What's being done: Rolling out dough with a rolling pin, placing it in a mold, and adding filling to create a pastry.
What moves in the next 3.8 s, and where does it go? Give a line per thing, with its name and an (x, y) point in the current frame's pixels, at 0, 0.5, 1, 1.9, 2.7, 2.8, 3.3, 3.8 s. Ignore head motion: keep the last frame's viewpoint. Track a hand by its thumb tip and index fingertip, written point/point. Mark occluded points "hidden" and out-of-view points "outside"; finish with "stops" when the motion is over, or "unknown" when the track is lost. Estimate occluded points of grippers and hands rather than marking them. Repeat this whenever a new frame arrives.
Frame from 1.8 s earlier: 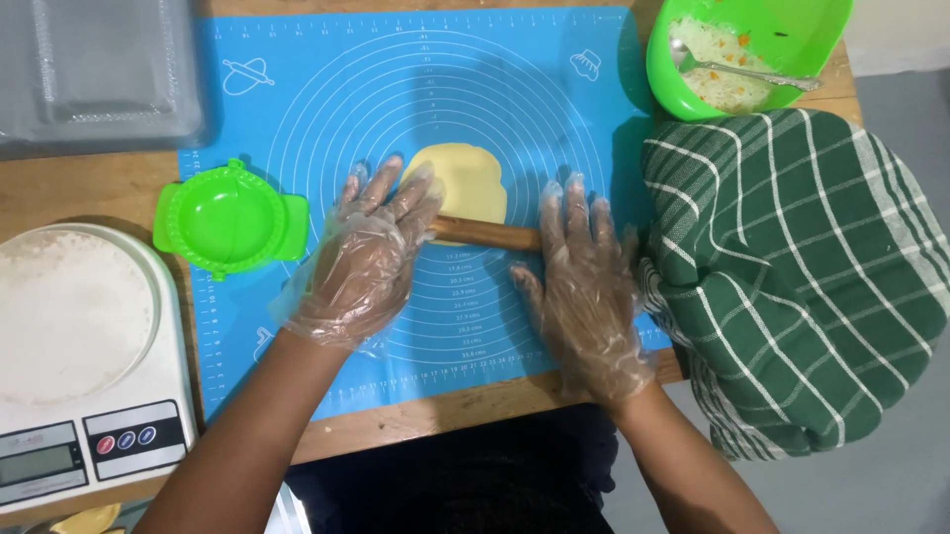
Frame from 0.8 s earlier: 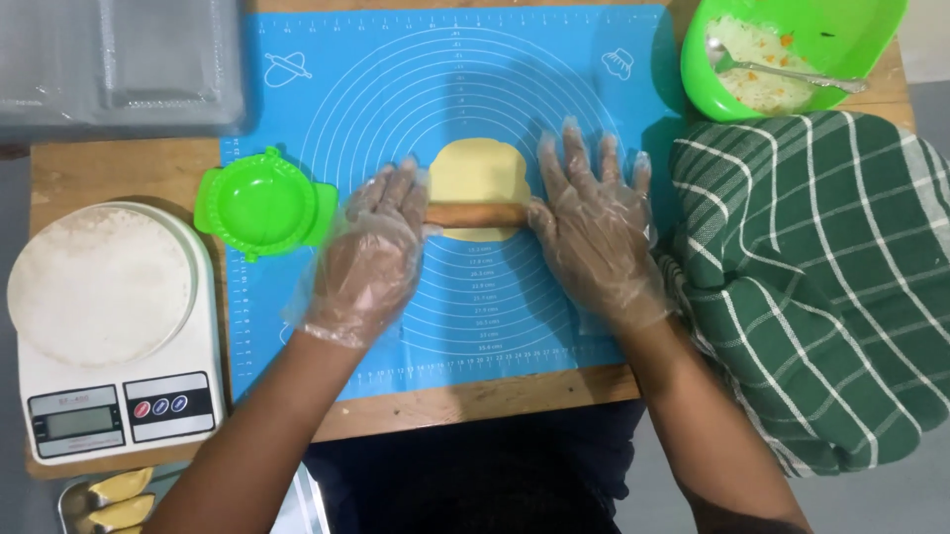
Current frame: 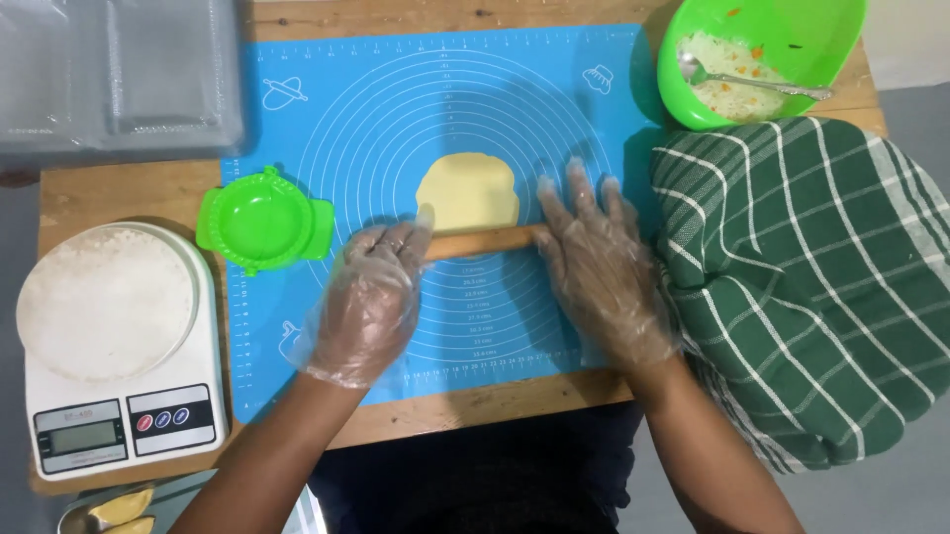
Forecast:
wooden rolling pin: (481, 240) (467, 200) (454, 176) (469, 182) (478, 149) (479, 152) (489, 170) (493, 182)
left hand: (425, 259)/(428, 232) (387, 169)/(372, 120) (377, 137)/(349, 79) (444, 194)/(419, 173) (445, 104)/(422, 50) (450, 109)/(428, 55) (472, 164)/(460, 111) (483, 179)/(483, 133)
right hand: (539, 231)/(541, 184) (506, 149)/(514, 98) (482, 113)/(496, 63) (510, 127)/(525, 93) (503, 64)/(523, 19) (502, 67)/(520, 18) (512, 108)/(524, 58) (527, 133)/(536, 99)

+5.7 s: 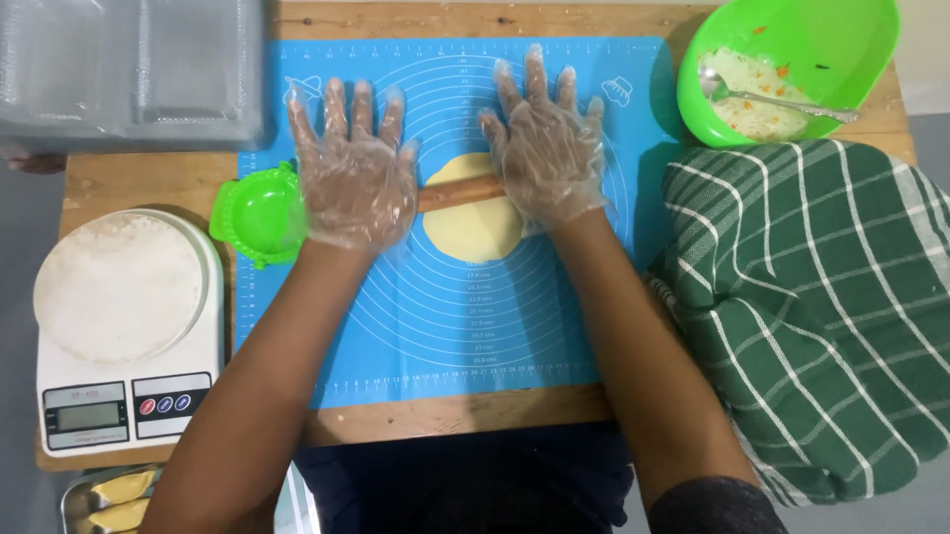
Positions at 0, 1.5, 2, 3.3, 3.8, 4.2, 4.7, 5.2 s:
wooden rolling pin: (460, 191) (470, 225) (469, 186) (489, 156) (495, 187) (485, 156) (481, 152) (492, 181)
left hand: (418, 148)/(397, 83) (427, 225)/(413, 199) (444, 124)/(420, 62) (469, 146)/(435, 122) (466, 197)/(445, 156) (455, 118)/(430, 67) (459, 113)/(438, 54) (475, 175)/(463, 113)
right hand: (484, 113)/(503, 61) (526, 244)/(542, 192) (509, 154)/(531, 103) (528, 118)/(554, 84) (540, 143)/(561, 108) (505, 87)/(529, 45) (504, 69)/(529, 20) (514, 136)/(536, 91)

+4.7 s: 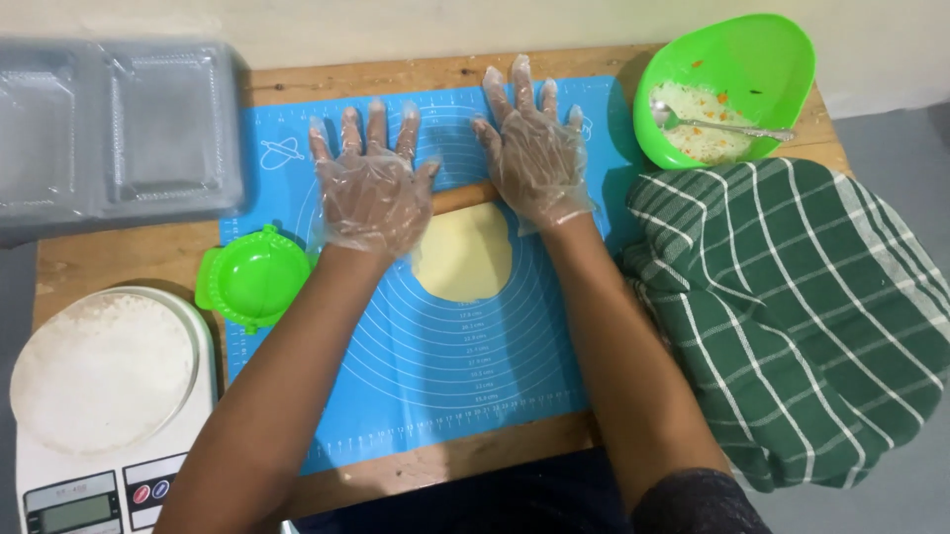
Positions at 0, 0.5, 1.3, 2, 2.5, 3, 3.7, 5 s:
wooden rolling pin: (460, 197) (474, 224) (468, 280) (461, 277) (462, 257) (440, 274) (455, 272) (489, 262)
left hand: (437, 164)/(411, 111) (458, 221)/(440, 163) (425, 269)/(430, 262) (403, 218)/(407, 207) (410, 236)/(405, 200) (389, 280)/(386, 240) (381, 264)/(383, 259) (445, 270)/(432, 235)
right hand: (474, 120)/(492, 74) (492, 182)/(507, 138) (519, 315)/(514, 279) (520, 327)/(505, 300) (500, 298)/(517, 232) (494, 333)/(494, 272) (538, 277)/(510, 253) (540, 276)/(556, 224)

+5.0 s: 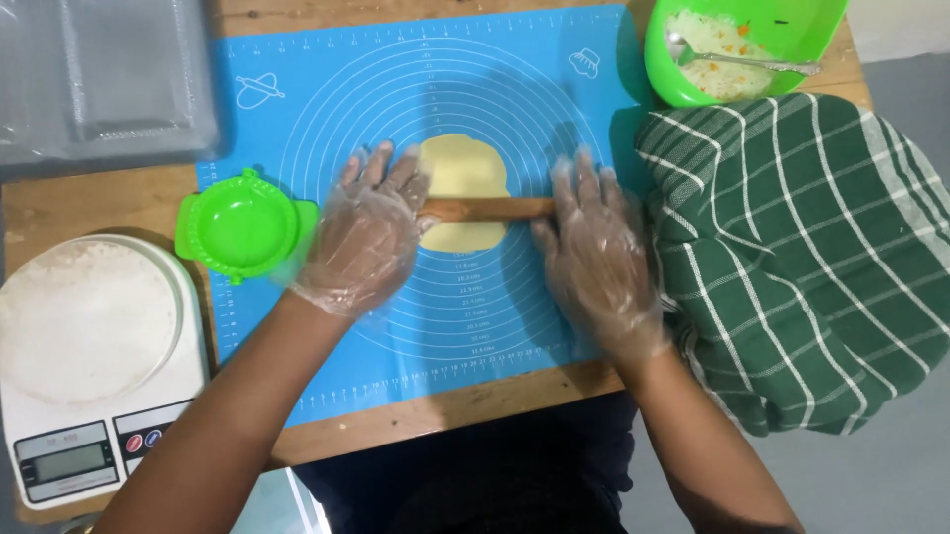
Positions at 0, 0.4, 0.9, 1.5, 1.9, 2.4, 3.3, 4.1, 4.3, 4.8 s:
wooden rolling pin: (484, 209) (483, 249) (451, 192) (452, 144) (454, 121) (528, 84) (537, 71) (550, 65) stops
left hand: (438, 219)/(423, 182) (414, 261)/(415, 232) (401, 188)/(383, 153) (398, 84)/(391, 37) (401, 49)/outside (444, 145)/(427, 122) (446, 130)/(449, 122) (494, 158)/(494, 159) (474, 150)/(479, 145) (424, 131)/(432, 115)
right hand: (537, 224)/(556, 167) (535, 289)/(559, 232) (502, 218)/(516, 154) (501, 126)/(529, 86) (498, 153)/(502, 110) (570, 92)/(587, 99) (555, 112)/(558, 67) (483, 157)/(492, 108) (448, 234)/(445, 150) (488, 166)/(492, 144)

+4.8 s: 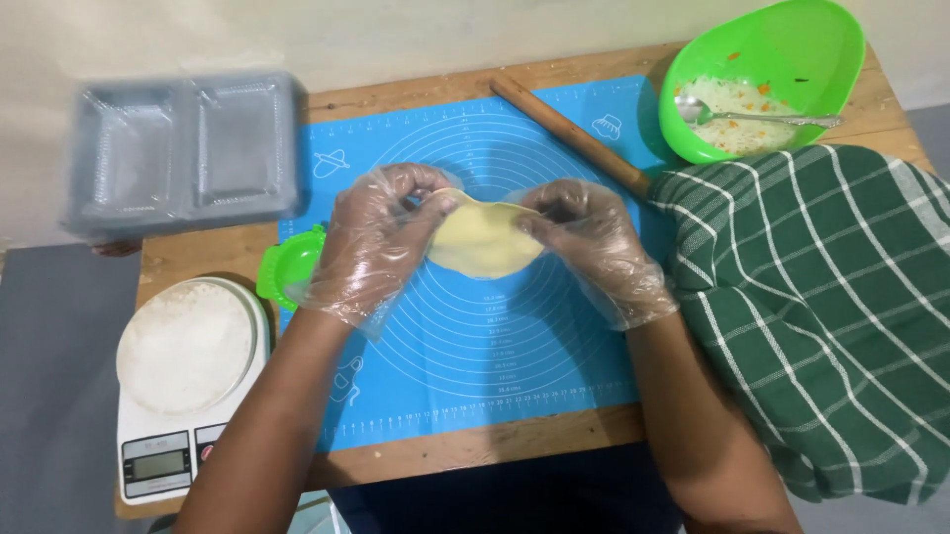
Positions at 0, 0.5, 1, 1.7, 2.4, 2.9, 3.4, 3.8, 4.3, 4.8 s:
wooden rolling pin: (574, 138) (574, 138) (574, 138) (574, 138) (561, 127) (567, 134) (523, 134) (478, 201) (486, 233) (489, 264)
flat yellow dough: (482, 236) (487, 156) (473, 225) (475, 240) (481, 237) (482, 237) (475, 236) stops
left hand: (449, 199)/(456, 185) (454, 157)/(450, 158) (451, 249)/(454, 245) (441, 302)/(447, 281) (476, 317)/(471, 258) (499, 280)/(482, 226) (543, 300)/(530, 251) (427, 195)/(398, 135) (443, 236)/(439, 192) (430, 271)/(441, 237)
right hand: (508, 225)/(512, 206) (522, 167)/(517, 157) (509, 250)/(496, 239) (503, 268)/(507, 260) (557, 195)/(550, 166) (595, 179)/(597, 149) (567, 188)/(565, 151) (536, 217)/(519, 189) (508, 234)/(518, 191) (515, 290)/(519, 233)

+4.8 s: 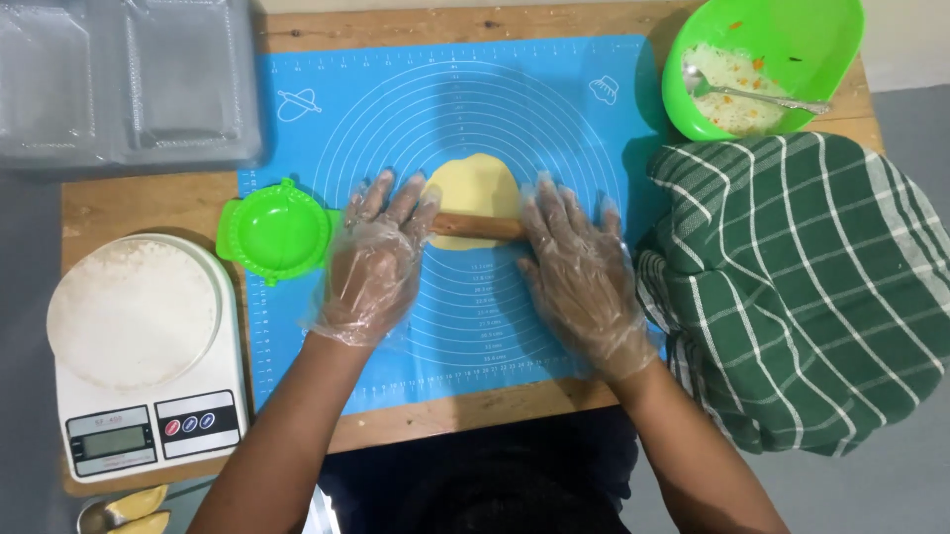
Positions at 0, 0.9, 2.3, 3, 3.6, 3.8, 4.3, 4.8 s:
wooden rolling pin: (478, 227) (474, 250) (477, 250) (479, 238) (474, 211) (477, 208) (479, 191) (482, 178)
left hand: (424, 235)/(436, 199) (424, 243)/(418, 235) (429, 224)/(424, 215) (426, 220)/(405, 176) (437, 129)/(415, 70) (446, 120)/(428, 63) (466, 94)/(457, 34) (496, 69)/(478, 7)
right hand: (518, 261)/(524, 201) (544, 266)/(532, 235) (554, 302)/(524, 267) (535, 244)/(521, 201) (518, 220)/(534, 158) (513, 220)/(540, 154) (515, 210)/(546, 143) (523, 201)/(558, 134)

